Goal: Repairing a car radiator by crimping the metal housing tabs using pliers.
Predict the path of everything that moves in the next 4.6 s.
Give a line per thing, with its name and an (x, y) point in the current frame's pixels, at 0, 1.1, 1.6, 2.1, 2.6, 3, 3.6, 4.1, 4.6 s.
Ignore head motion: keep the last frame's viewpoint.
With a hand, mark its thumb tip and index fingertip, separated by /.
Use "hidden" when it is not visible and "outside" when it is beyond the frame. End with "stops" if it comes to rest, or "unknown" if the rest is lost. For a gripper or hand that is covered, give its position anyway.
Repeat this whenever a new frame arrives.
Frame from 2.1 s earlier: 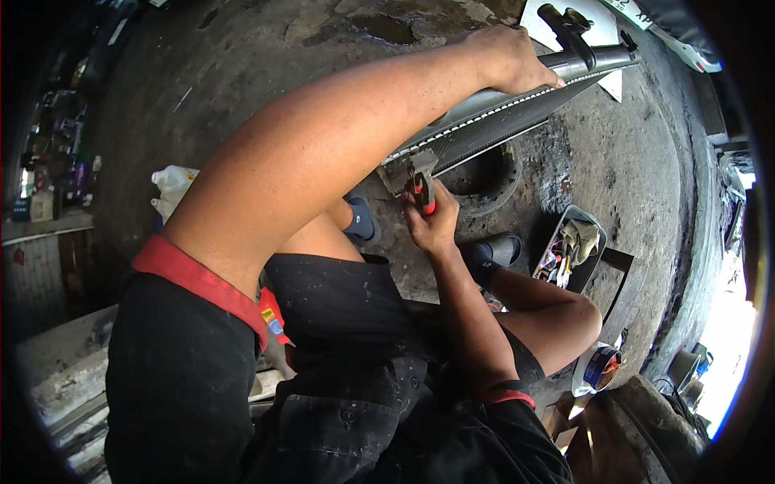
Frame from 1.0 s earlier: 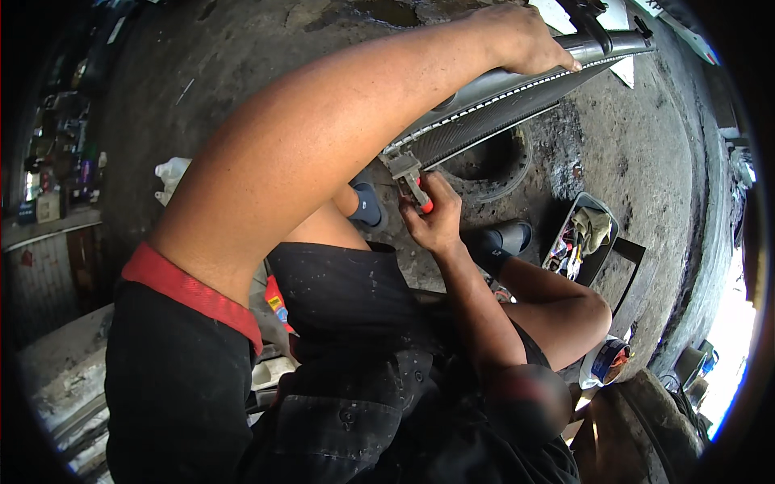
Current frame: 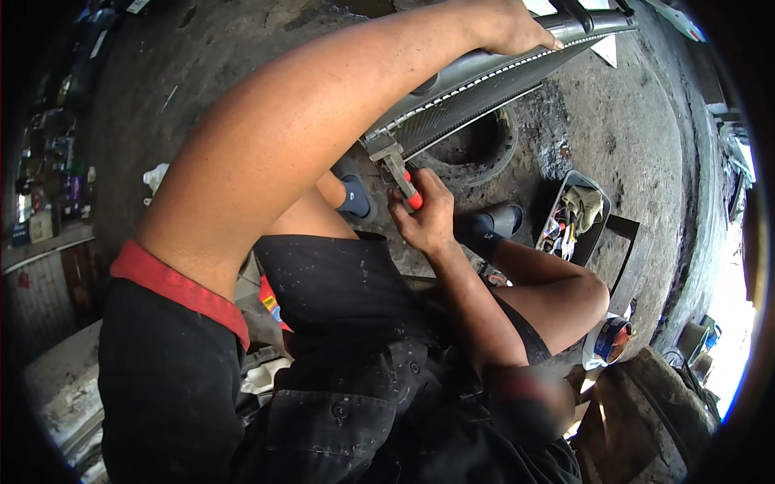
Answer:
black car radiator: (478, 85) (488, 85) (490, 85) (486, 80) (484, 81) (485, 78) (496, 77) stops
red-handled crimping pliers: (401, 177) (432, 153) (438, 148) (442, 139) (440, 136) (447, 130) (456, 127) (465, 121) (469, 121)
left hand: (567, 50)/(534, 20) (574, 51)/(515, 5) (567, 28)/outside (546, 9)/outside (543, 7)/(495, 9) (539, 8)/(494, 10) (550, 19)/(511, 12) (547, 11)/(504, 16) (538, 7)/(497, 11)
right hand: (397, 196)/(410, 186) (423, 164)/(436, 158) (420, 155)/(429, 148) (428, 150)/(438, 145) (434, 157)/(446, 155) (433, 148)/(441, 139) (442, 144)/(454, 141) (445, 134)/(459, 133) (453, 137)/(461, 133)

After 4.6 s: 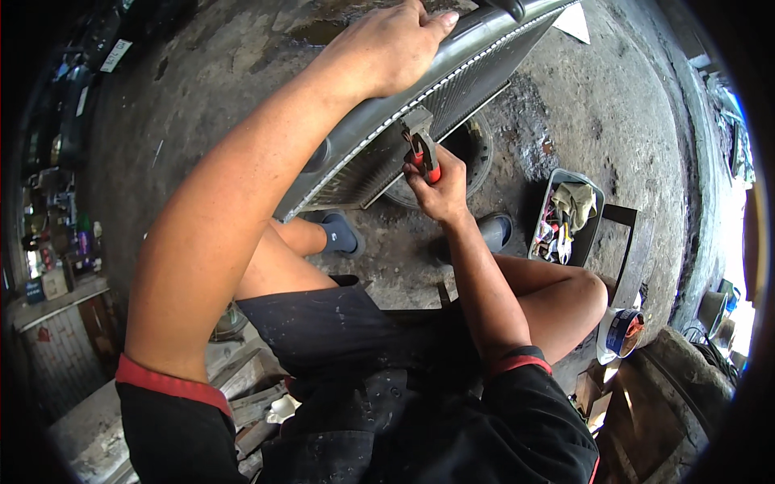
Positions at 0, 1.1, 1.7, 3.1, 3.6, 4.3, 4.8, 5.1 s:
black car radiator: (424, 109) (437, 117) (421, 110) (417, 105) (430, 109) (426, 107) (431, 102) (427, 97)
red-handled crimping pliers: (424, 149) (449, 138) (437, 134) (447, 122) (455, 116) (456, 97) (464, 99) (468, 91)
left hand: (455, 11)/(417, 27) (477, 35)/(439, 40) (446, 26)/(414, 38) (433, 20)/(405, 36) (440, 23)/(410, 36) (431, 14)/(404, 30) (433, 13)/(404, 28) (423, 14)/(398, 31)
right hand: (409, 170)/(418, 164) (430, 149)/(443, 147) (423, 148)/(433, 142) (438, 148)/(452, 142) (439, 131)/(451, 126) (447, 126)/(456, 114) (455, 131)/(463, 124) (463, 121)/(472, 115)

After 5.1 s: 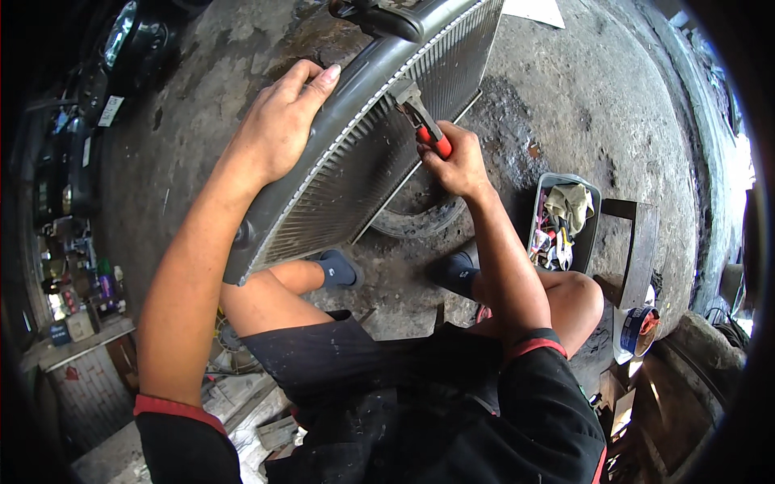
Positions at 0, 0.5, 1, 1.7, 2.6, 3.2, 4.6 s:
black car radiator: (361, 151) (357, 156) (361, 153) (378, 140) (355, 104) (311, 187) (337, 194)
red-handled crimping pliers: (423, 120) (425, 118) (434, 109) (495, 163) (495, 313) hidden hidden
hammer with a dark handle: hidden hidden hidden hidden (513, 346) (520, 337) (503, 331)
left hand: (332, 70)/(324, 87) (334, 71)/(324, 85) (335, 74)/(323, 90) (339, 64)/(332, 76) (235, 61)/(250, 40) (199, 140)/(208, 120) (231, 158)/(230, 146)
right hand: (422, 153)/(431, 144) (425, 157)/(433, 148) (429, 141)/(437, 133) (511, 207)/(516, 193) (485, 323)/(495, 331) (510, 336)/(512, 342) (531, 298)/(520, 290)

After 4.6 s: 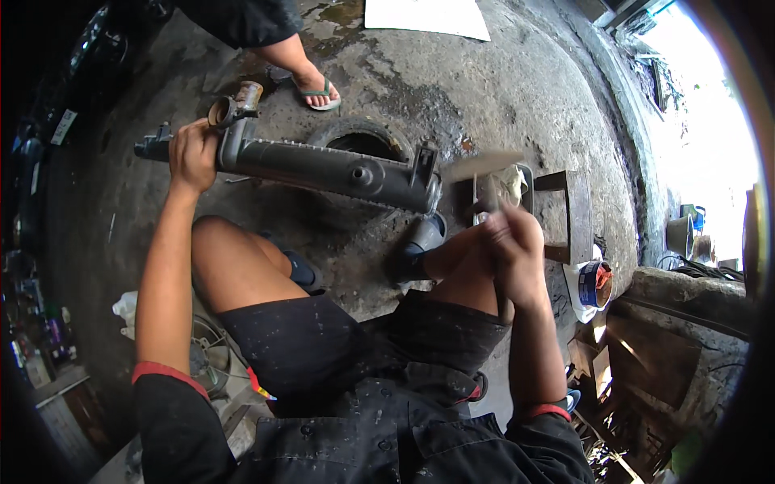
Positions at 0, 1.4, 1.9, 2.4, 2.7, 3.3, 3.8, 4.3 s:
black car radiator: (309, 173) (313, 153) (322, 160) (329, 158) (316, 157) (312, 160) (316, 164) (314, 167)
hammer with a dark handle: (498, 218) (565, 277) (497, 314) (510, 314) stops
left hand: (212, 134)/(211, 124) (230, 109)/(226, 104) (241, 110)/(237, 113) (237, 112)/(228, 122) (216, 129)/(213, 132) (211, 137)/(207, 140) (210, 147)/(206, 147) (216, 139)/(211, 140)
right hand: (507, 207)/(494, 211) (570, 265)/(561, 259) (509, 291)/(533, 285) (471, 174)/(503, 111) (437, 177)/(445, 107) (434, 185)/(434, 127) (432, 192)/(437, 145) (427, 203)/(443, 145)

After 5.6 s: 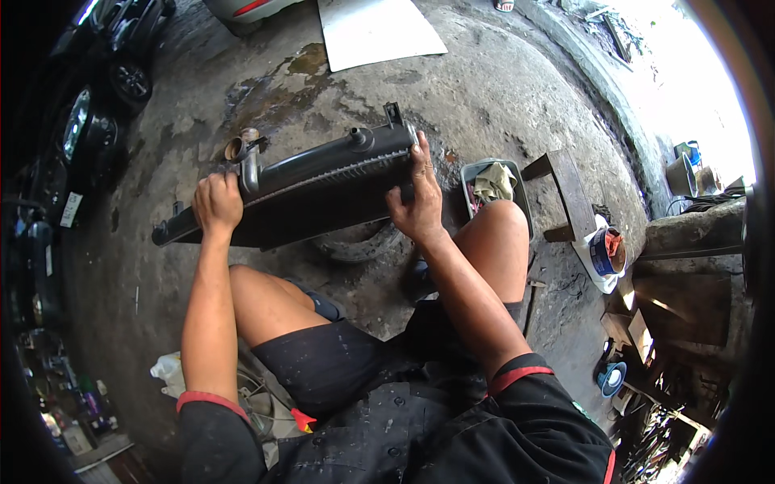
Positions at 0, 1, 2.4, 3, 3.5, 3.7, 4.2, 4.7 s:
black car radiator: (303, 194) (296, 185) (333, 201) (347, 231) stops
left hand: (230, 170)/(225, 181) (247, 153)/(246, 170) (318, 133)/(296, 160) (284, 164)/(298, 190) (294, 149)/(301, 142) (311, 142)/(301, 150) (308, 143)/(297, 149) (307, 143)/(295, 149)
right hand: (399, 189)/(411, 143) (387, 168)/(387, 122) (479, 161)/(473, 126) (379, 186)/(370, 131) (365, 195)/(364, 136) (363, 198)/(364, 135) (396, 188)/(379, 132) (369, 194)/(363, 127)

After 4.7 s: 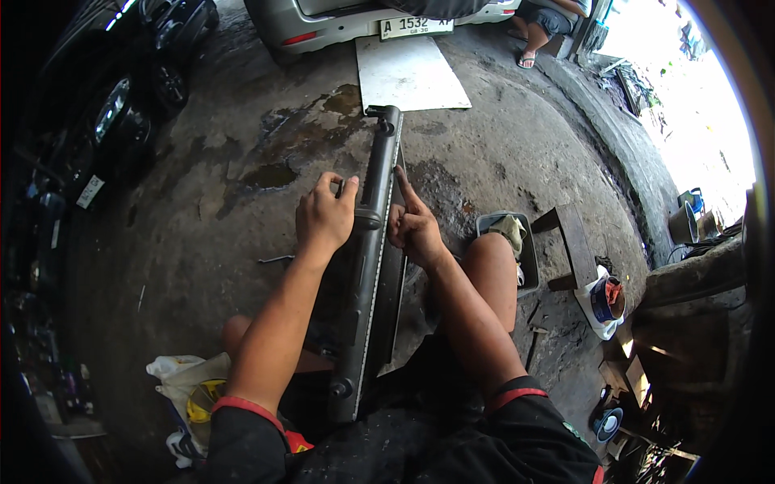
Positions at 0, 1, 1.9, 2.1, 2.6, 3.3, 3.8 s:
black car radiator: (373, 264) (375, 262) (376, 258) (376, 258) (383, 255) (388, 254) (395, 245)
left hand: (350, 178)/(337, 182) (356, 183)/(344, 199) (355, 186)/(344, 204) (355, 185)/(345, 205) (355, 186)/(345, 205) (359, 187)/(348, 200) (361, 190)/(350, 212)
right hand: (399, 231)/(398, 171) (407, 230)/(401, 170) (409, 206)/(409, 155) (409, 199)/(405, 154) (411, 197)/(405, 147) (404, 199)/(414, 142) (419, 158)/(419, 110)

